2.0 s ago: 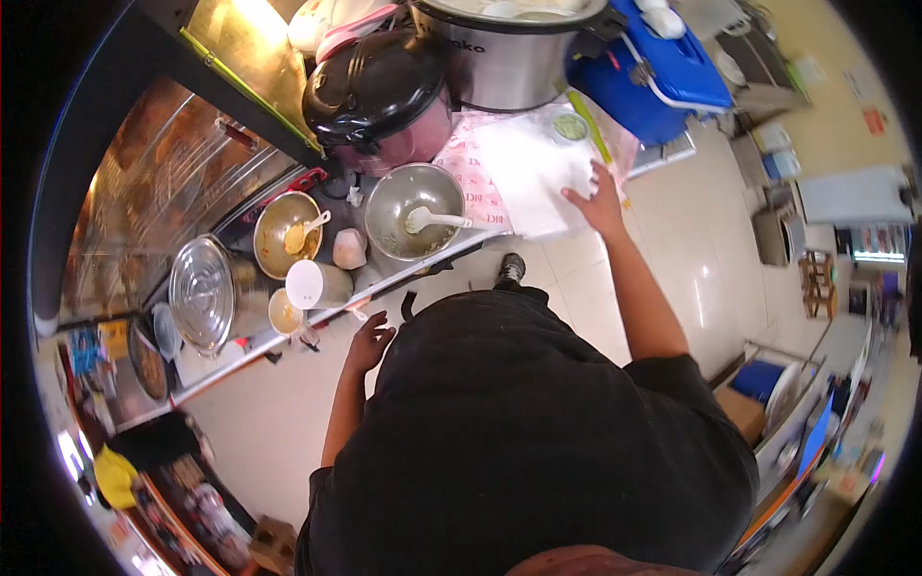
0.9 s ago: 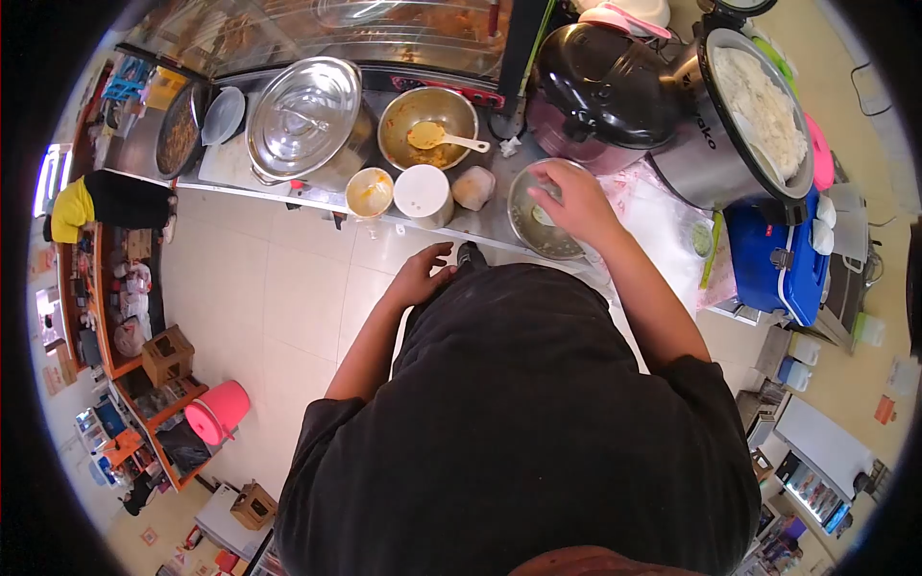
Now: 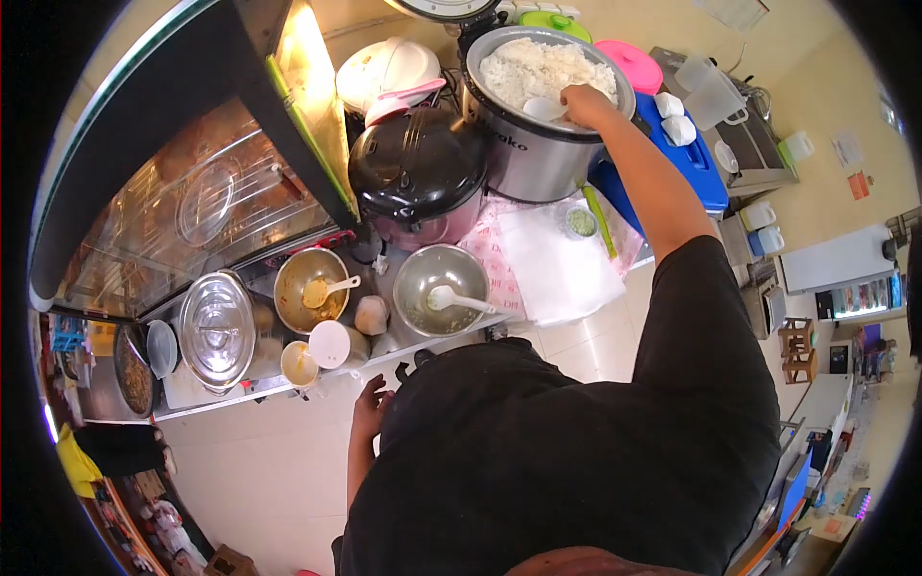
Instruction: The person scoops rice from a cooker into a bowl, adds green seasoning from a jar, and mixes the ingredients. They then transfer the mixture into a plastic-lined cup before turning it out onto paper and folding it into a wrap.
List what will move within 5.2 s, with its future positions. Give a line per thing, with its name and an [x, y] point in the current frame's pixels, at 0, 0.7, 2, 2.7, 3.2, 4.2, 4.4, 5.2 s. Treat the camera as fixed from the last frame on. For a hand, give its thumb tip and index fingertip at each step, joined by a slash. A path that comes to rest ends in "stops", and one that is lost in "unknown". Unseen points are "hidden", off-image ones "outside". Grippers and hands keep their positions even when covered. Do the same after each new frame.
white plastic rice paddle: [547, 108] [511, 104] [557, 108] [497, 222] [466, 272] [539, 83] [524, 95] [575, 102]
left hand: [391, 393]/[380, 376] [459, 414]/[447, 406] [453, 407]/[441, 403] [455, 407]/[440, 404] [462, 425]/[444, 417] [460, 424]/[448, 416] [464, 427]/[453, 421] [449, 424]/[440, 419]
right hand: [567, 119]/[566, 107] [532, 101]/[526, 104] [582, 105]/[564, 110] [524, 236]/[491, 226] [482, 277]/[462, 273] [560, 76]/[554, 75] [540, 100]/[535, 101] [588, 98]/[574, 96]

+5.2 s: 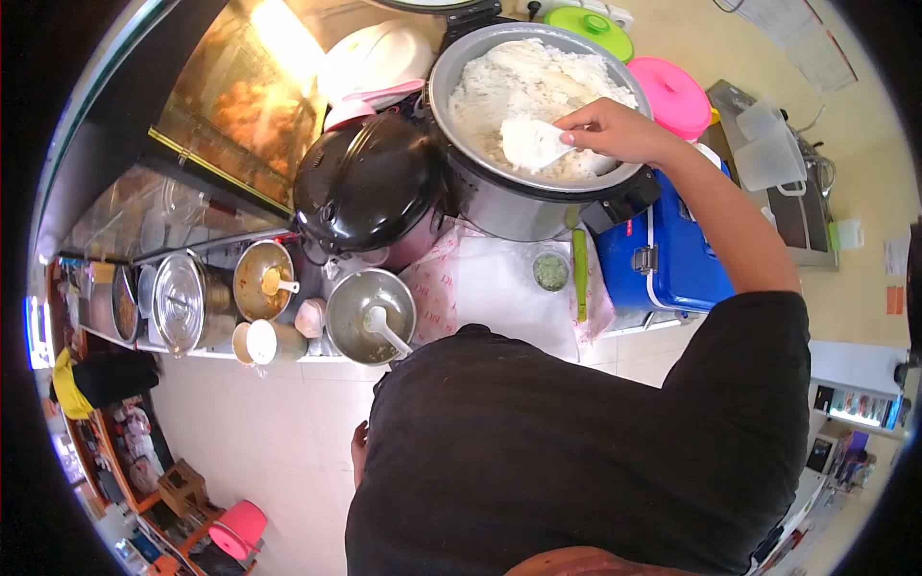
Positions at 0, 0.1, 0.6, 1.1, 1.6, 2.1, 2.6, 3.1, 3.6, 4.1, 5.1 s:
white plastic rice paddle: [550, 141] [533, 138] [435, 259] [496, 303] stops
plastic-lined cup: [550, 271] [550, 271] [550, 271] [546, 271] [378, 311] [358, 305] [283, 396] [282, 380] [289, 343] stops
jar of green seasoning: [281, 343] [281, 343] [281, 343] [281, 343] [281, 343] [281, 343] [281, 343] [285, 350] [295, 369] [234, 387] [259, 397]
white jar lid: [261, 341] [261, 341] [261, 341] [261, 341] [261, 341] [261, 341] [261, 341] [271, 353] [290, 373] [219, 392] [326, 338]
left hand: [370, 430]/[367, 422] [373, 430]/[368, 421] [373, 427]/[367, 419] [366, 420]/[360, 409] [370, 374]/[345, 338] [370, 317]/[343, 287] [251, 405]/[274, 372] [264, 378]/[283, 370] [277, 346]/[281, 340] [197, 391]/[228, 358] [211, 374]/[246, 375]
right hand: [568, 140]/[553, 133] [557, 142]/[541, 129] [453, 287]/[435, 262] [544, 296]/[531, 250] [378, 345]/[382, 285] [375, 338]/[353, 292] [310, 336]/[302, 312] [285, 378]/[255, 352] [283, 399]/[265, 356] [208, 421]/[186, 381] [308, 365]/[299, 340]

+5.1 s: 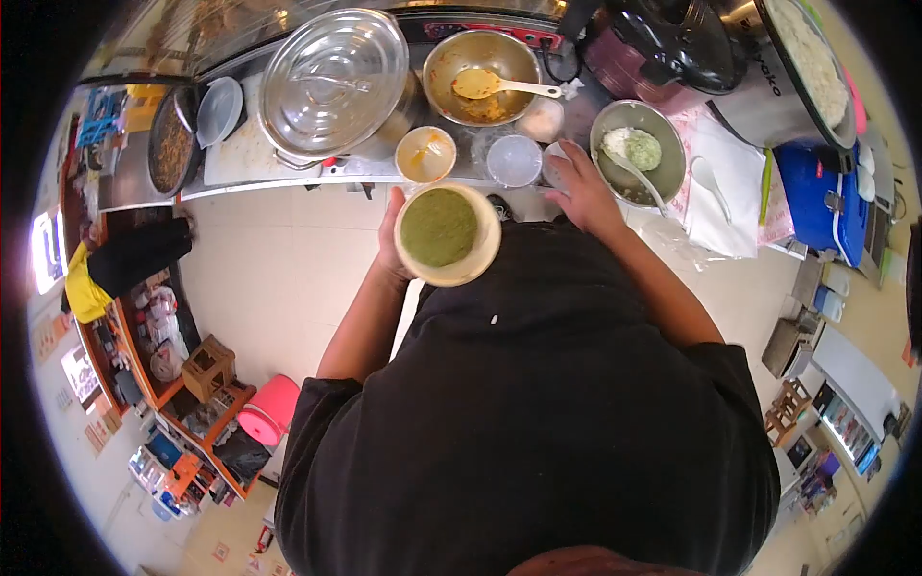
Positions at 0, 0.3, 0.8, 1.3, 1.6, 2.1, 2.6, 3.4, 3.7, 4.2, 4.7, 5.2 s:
jar of green seasoning: [447, 233] [467, 210] [452, 230] [369, 274] [413, 301] [505, 284] [560, 280] [316, 293] [237, 360] [220, 369] [219, 359] [212, 359]
left hand: [389, 189]/[453, 194] [389, 184]/[463, 168] [366, 224]/[434, 190] [350, 284]/[372, 247] [396, 311]/[423, 274] [454, 311]/[498, 268] [513, 324]/[540, 235] [283, 349]/[290, 306] [218, 400]/[213, 367] [211, 404]/[205, 377] [209, 396]/[207, 369] [200, 393]/[200, 367]
right hand: [550, 193]/[553, 157] [591, 176]/[585, 160] [629, 185]/[623, 175] [541, 223]/[536, 216] [637, 192]/[640, 170] [664, 192]/[666, 180] [665, 192]/[667, 184] [374, 260]/[367, 246] [221, 249]/[219, 238] [175, 73]/[182, 64] [192, 44]/[201, 37] [199, 42]/[208, 37]

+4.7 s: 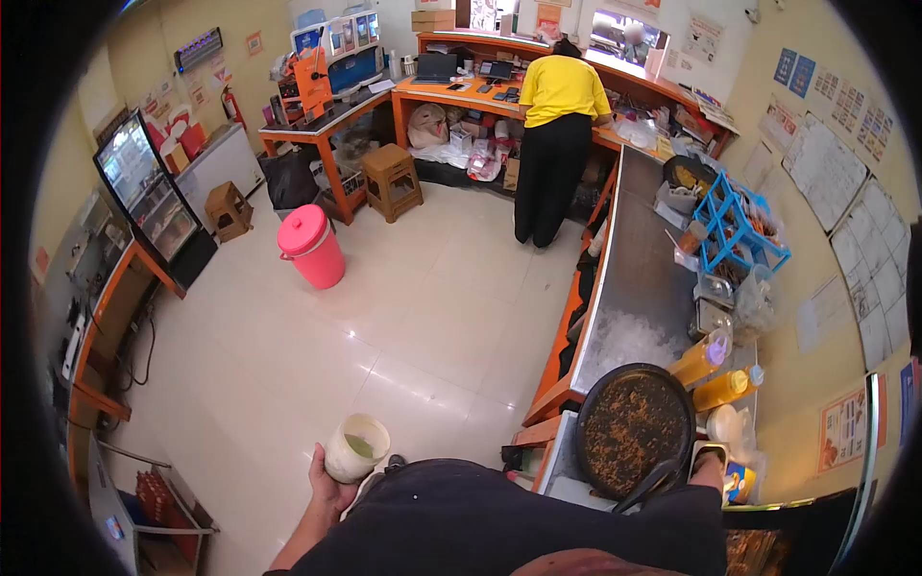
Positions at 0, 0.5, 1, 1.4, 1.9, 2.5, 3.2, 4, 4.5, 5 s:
jar of green seasoning: [357, 448] [362, 441] [361, 445] [359, 450] [364, 441] [393, 413] outside outside outside outside
green plastic tongs: hidden hidden hidden hidden hidden [616, 497] outside hidden hidden hidden
left hand: [312, 443]/[348, 435] [319, 434]/[355, 427] [319, 439]/[356, 433] [315, 444]/[353, 438] [322, 436]/[357, 430] [374, 378]/[403, 399] outside outside outside outside
right hand: [717, 446]/[717, 451] [713, 453]/[710, 458] [710, 452]/[709, 455] [716, 449]/[719, 446] [750, 429]/[760, 416] [637, 560]/[661, 557] unknown

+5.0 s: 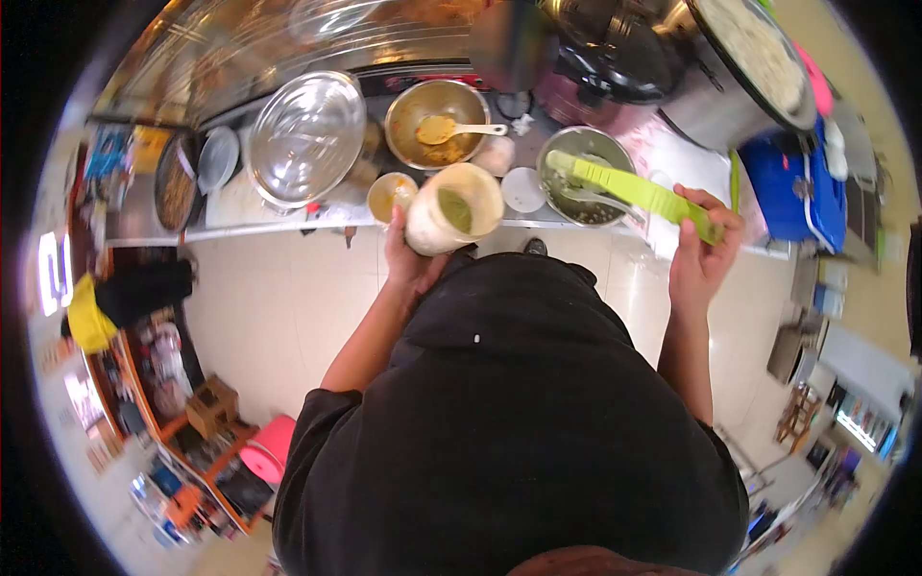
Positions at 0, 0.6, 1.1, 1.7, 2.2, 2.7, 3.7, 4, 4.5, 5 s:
jar of green seasoning: [455, 209] [379, 273] [268, 316] [298, 290] [326, 295] [301, 295] [262, 327] [241, 319] [261, 324] [246, 328]
white jar lid: [524, 189] [524, 189] [524, 189] [522, 190] [524, 187] [504, 186] [247, 335] [230, 316] [235, 357] [229, 336]
green plastic tongs: [634, 192] [488, 210] [522, 118] [511, 130] stops
left hand: [392, 204]/[434, 186] [337, 290]/[372, 258] [249, 328]/[267, 301] [272, 294]/[299, 269] [296, 302]/[322, 271] [276, 302]/[297, 275] [231, 309]/[256, 299] [217, 319]/[232, 297] [230, 300]/[257, 304] [215, 309]/[241, 296]
right hand: [681, 219]/[701, 209] [527, 230]/[542, 201] [541, 142]/[561, 103] [510, 232]/[511, 192] [526, 212]/[521, 166] [492, 217]/[496, 171] [260, 370]/[209, 344] [226, 354]/[201, 307] [256, 377]/[216, 376] [241, 360]/[210, 320]

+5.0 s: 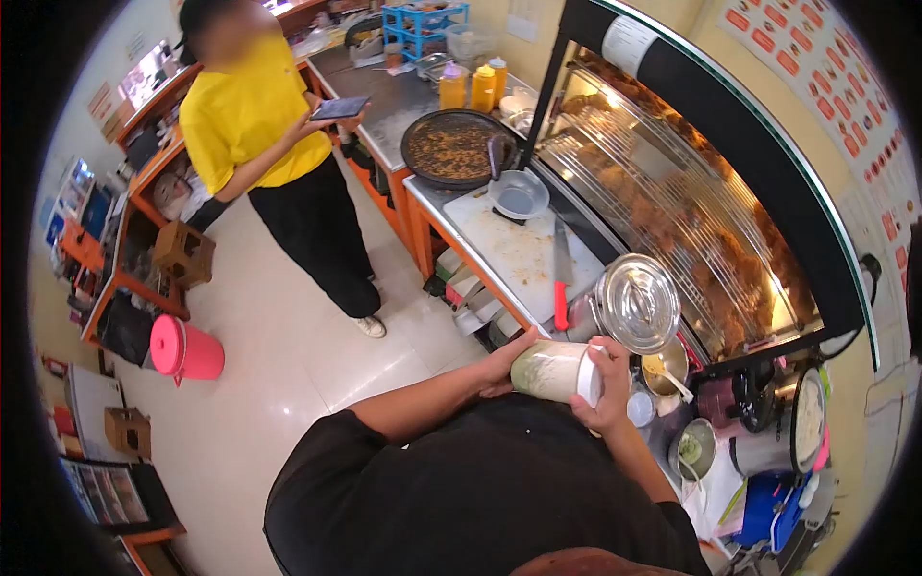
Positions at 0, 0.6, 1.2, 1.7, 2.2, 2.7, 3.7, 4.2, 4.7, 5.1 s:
white plastic mixing paddle: [690, 469] [690, 469] [690, 469] [690, 466] [690, 462] [703, 457] [696, 446] [695, 462] [705, 439] [697, 446]
jar of green seasoning: [553, 372] [561, 362] [560, 338] [536, 262] [560, 273] stops
white jar lid: [591, 376] [595, 363] [573, 326] [538, 258] [551, 260] stops
left hand: [537, 324]/[565, 347] [536, 342]/[553, 346] [555, 373]/[553, 312] [545, 291]/[510, 255] [549, 324]/[530, 294] [684, 442]/[682, 430] [682, 453]/[676, 451] stops
right hand: [569, 397]/[592, 350] [579, 371]/[599, 333] [564, 366]/[594, 319] [612, 444]/[622, 430] [693, 479]/[699, 474] [714, 471]/[711, 470] [704, 460]/[701, 459] [702, 476]/[700, 476] [711, 453]/[708, 454] [707, 456]/[703, 457]

